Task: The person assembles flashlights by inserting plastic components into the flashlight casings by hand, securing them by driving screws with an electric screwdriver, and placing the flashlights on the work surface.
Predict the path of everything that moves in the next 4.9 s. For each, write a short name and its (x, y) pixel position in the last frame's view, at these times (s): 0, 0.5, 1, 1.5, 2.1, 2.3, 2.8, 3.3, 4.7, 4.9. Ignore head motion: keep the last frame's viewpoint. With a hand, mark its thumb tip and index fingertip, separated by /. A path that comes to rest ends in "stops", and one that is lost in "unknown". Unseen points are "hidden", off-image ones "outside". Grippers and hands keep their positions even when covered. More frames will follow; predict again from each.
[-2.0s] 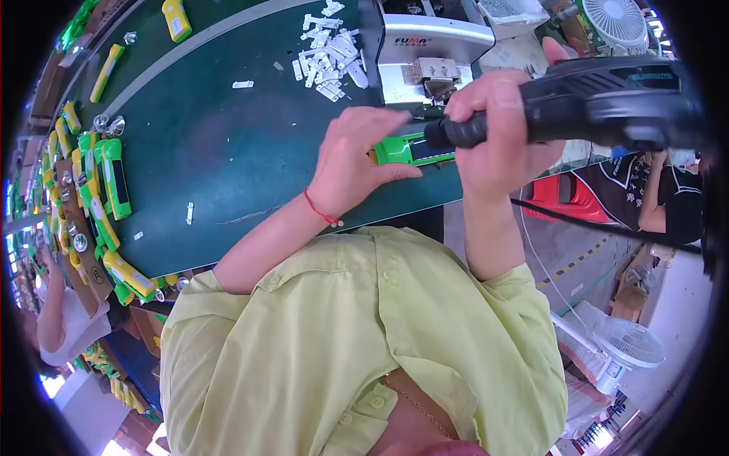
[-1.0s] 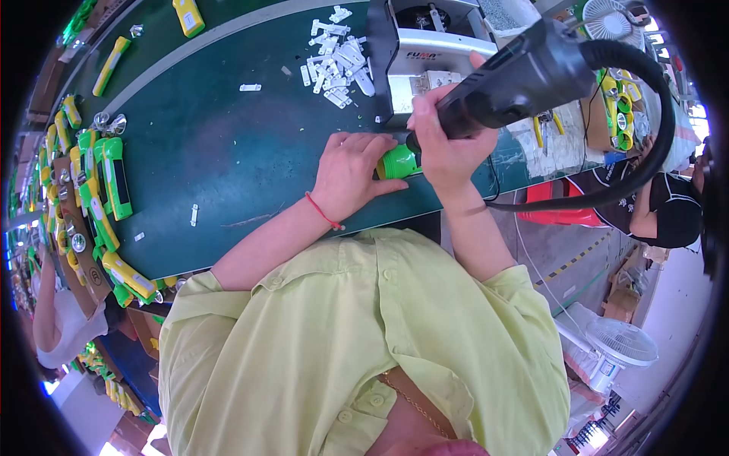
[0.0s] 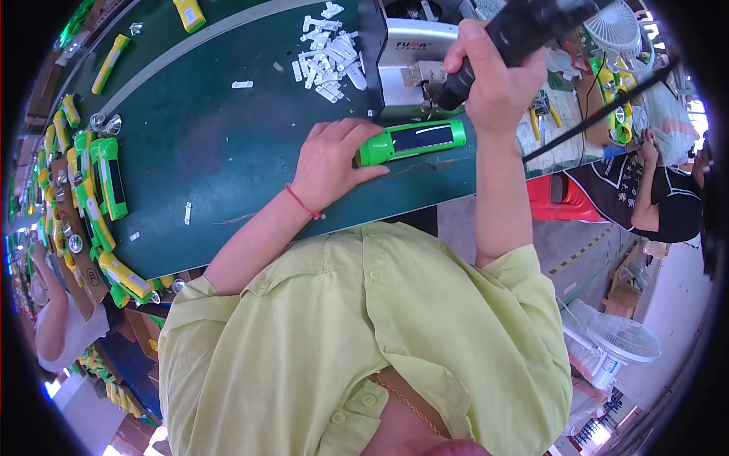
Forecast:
black electric screwdriver: (518, 32) (541, 134) (506, 168) (493, 149) (570, 114) (557, 114) (561, 79) (558, 80) (570, 47) (509, 32)
green and yellow flashlight: (410, 140) (404, 143) (392, 144) (394, 150) (247, 11) outside outside outside hidden hidden
green and yellow flashlight: hidden hidden hidden outside outside outside outside (126, 146) (129, 153) (129, 153)
green and yellow flashlight: (189, 13) (189, 13) (189, 13) (189, 13) (189, 13) (189, 13) (189, 13) (189, 13) (353, 163) (371, 157)
left hand: (380, 169)/(376, 132) (385, 166)/(382, 131) (385, 169)/(384, 134) (389, 170)/(390, 136) (219, 40)/(219, 12) outside outside (140, 158)/(142, 152) (382, 185)/(385, 146) (403, 175)/(399, 143)
right hand: (472, 30)/(495, 6) (455, 118)/(508, 71) (411, 142)/(450, 117) (412, 139)/(452, 112) (492, 113)/(531, 66) (480, 100)/(524, 72) (490, 56)/(540, 50) (486, 62)/(529, 38) (487, 41)/(506, 37) (479, 20)/(501, 0)

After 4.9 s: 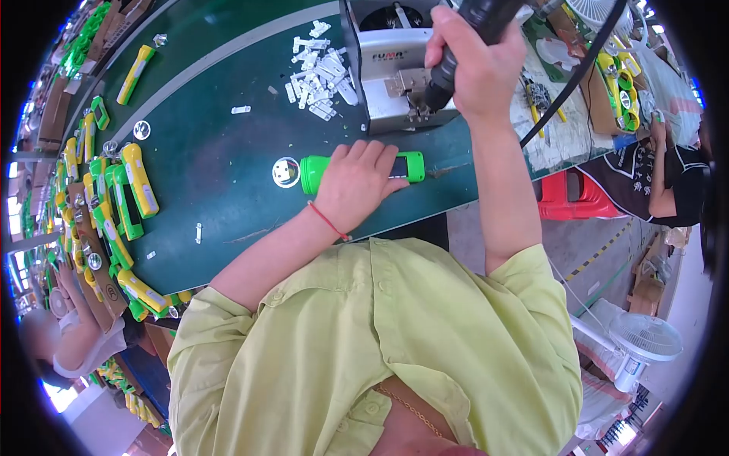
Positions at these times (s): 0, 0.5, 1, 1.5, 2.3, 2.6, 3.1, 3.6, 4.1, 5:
black electric screwdriver: (478, 25) (523, 77) (559, 117) (512, 68) (511, 131) (554, 100) (531, 38) (498, 56) (541, 132) (565, 77)
green and yellow flashlight: (362, 171) (363, 171) (361, 171) (362, 171) (363, 171) (364, 167) (373, 161) (374, 159) (376, 158) (395, 151)
left hand: (399, 187)/(392, 155) (411, 177)/(406, 141) (419, 183)/(413, 172) (401, 180)/(384, 155) (397, 188)/(388, 153) (401, 181)/(389, 146) (352, 185)/(347, 145) (350, 179)/(348, 145) (348, 179)/(348, 144) (360, 189)/(357, 154)
right hand: (442, 17)/outside (464, 81)/(461, 70) (502, 115)/(529, 46) (437, 84)/(470, 42) (424, 122)/(469, 86) (478, 86)/(529, 50) (451, 39)/outside (451, 62)/(463, 61) (461, 130)/(489, 97) (473, 76)/(503, 40)

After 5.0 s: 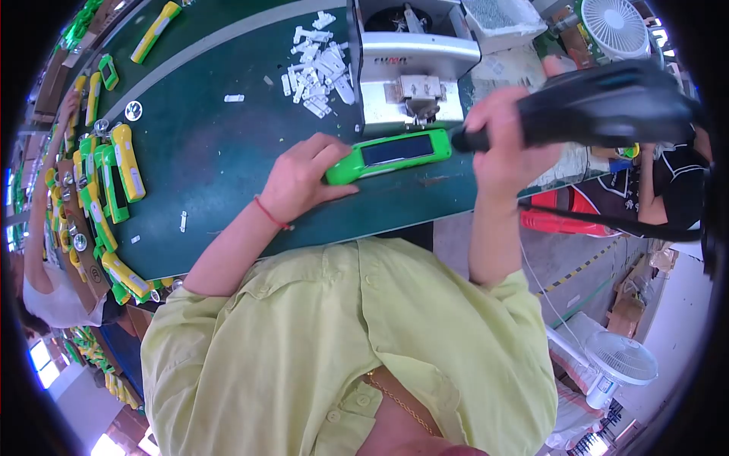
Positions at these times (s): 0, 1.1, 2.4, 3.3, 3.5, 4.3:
black electric screwdriver: (575, 111) (500, 72) (585, 116) (512, 138) (502, 162) (470, 184)
green and yellow flashlight: (387, 155) (398, 166) (391, 160) (378, 162) (373, 164) (373, 171)
left hand: (348, 192)/(349, 157) (377, 190)/(372, 151) (355, 186)/(356, 144) (363, 181)/(361, 146) (362, 182)/(361, 148) (366, 184)/(370, 151)
right hand: (479, 95)/(516, 61) (410, 88)/(450, 72) (519, 79)/(573, 53) (400, 135)/(422, 117) (371, 152)/(424, 103) (371, 167)/(416, 132)

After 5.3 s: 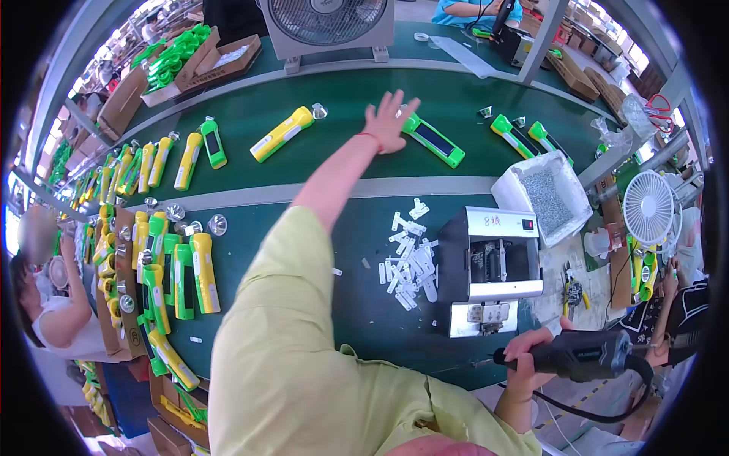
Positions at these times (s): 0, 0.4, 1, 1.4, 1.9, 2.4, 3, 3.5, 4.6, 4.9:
black electric screwdriver: (569, 356) (574, 360) (586, 323) (569, 345) (550, 348) (539, 352) (591, 358) (586, 344) (570, 363) (556, 380)
green and yellow flashlight: (281, 133) (288, 142) (382, 366) (401, 373) (427, 379) (427, 380) (429, 370) (432, 372) stops
left hand: (397, 137)/(412, 107) (292, 137)/(280, 128) (359, 348)/(356, 358) (405, 372)/(418, 348) (445, 381)/(444, 356) (447, 381)/(447, 357) (445, 373)/(447, 349) (429, 371)/(436, 345) stops
right hand: (522, 354)/(566, 313) (521, 359)/(565, 318) (541, 327)/(579, 288) (531, 353)/(562, 309) (498, 355)/(533, 325) (481, 353)/(525, 334) (553, 346)/(599, 313) (542, 334)/(578, 302) (519, 362)/(535, 345) (503, 373)/(547, 345)

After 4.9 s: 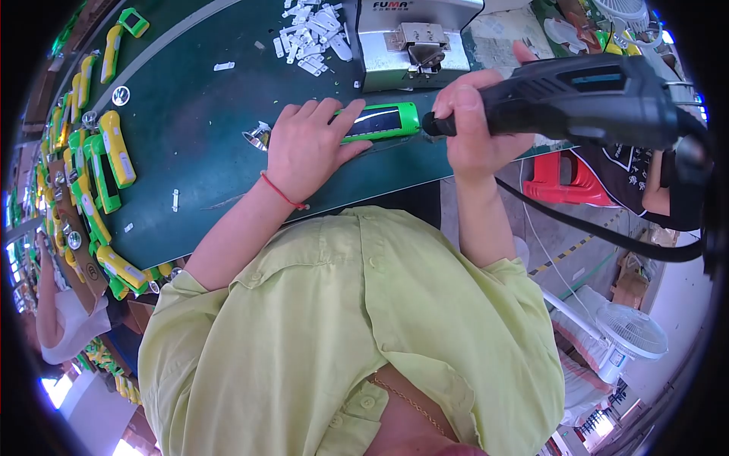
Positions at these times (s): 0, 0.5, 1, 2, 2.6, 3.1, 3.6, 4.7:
black electric screwdriver: (558, 100) (534, 127) (535, 101) (536, 21) (510, 41) (502, 52) (548, 75) (550, 73)
green and yellow flashlight: (357, 124) (351, 127) (358, 128) (412, 121) (394, 123) (389, 123) (405, 128) (392, 113)
left hand: (360, 146)/(360, 103) (349, 145)/(348, 97) (324, 155)/(319, 120) (387, 149)/(383, 110) (387, 146)/(380, 110) (385, 148)/(384, 108) (381, 156)/(380, 115) (372, 137)/(368, 100)
right hand: (459, 87)/(517, 45) (433, 103)/(498, 64) (447, 90)/(510, 50) (446, 23)/(480, 19) (412, 46)/(459, 13) (403, 56)/(459, 23) (435, 62)/(512, 21) (429, 69)/(484, 19)

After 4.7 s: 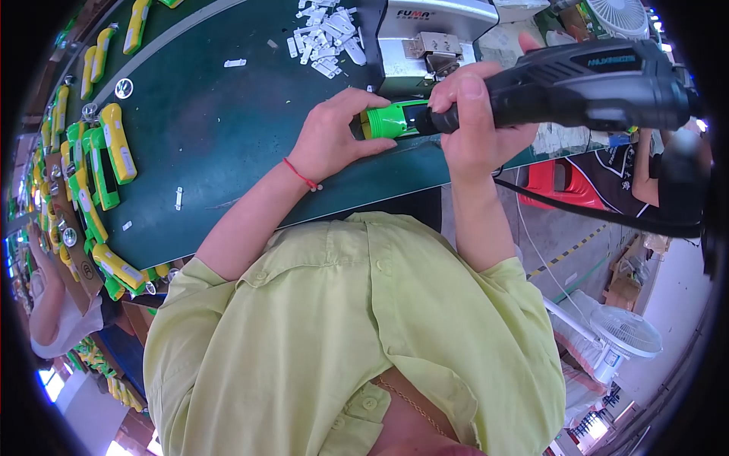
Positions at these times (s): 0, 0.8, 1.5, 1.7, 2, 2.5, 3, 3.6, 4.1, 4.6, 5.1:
black electric screwdriver: (564, 91) (521, 136) (489, 82) (588, 124) (535, 96) (540, 75) (545, 84) (596, 141) (605, 30) (481, 20) (535, 46)
green and yellow flashlight: (407, 119) (397, 119) (394, 124) (312, 146) (143, 6) outside outside outside hidden hidden hidden
green and yellow flashlight: outside outside outside outside outside outside outside outside (339, 121) (375, 126) (373, 121)
left hand: (386, 141)/(384, 104) (389, 150)/(384, 109) (391, 149)/(388, 115) (278, 179)/(274, 134) (147, 39)/(125, 31) outside outside outside (366, 146)/(369, 107) (398, 147)/(392, 108) (400, 145)/(389, 108)
right hand: (457, 80)/(507, 38) (414, 115)/(460, 88) (416, 93)/(469, 58) (496, 132)/(551, 58) (453, 111)/(498, 53) (444, 73)/(500, 31) (448, 77)/(506, 37) (507, 108)/(562, 78) outside outside (467, 41)/(498, 25)

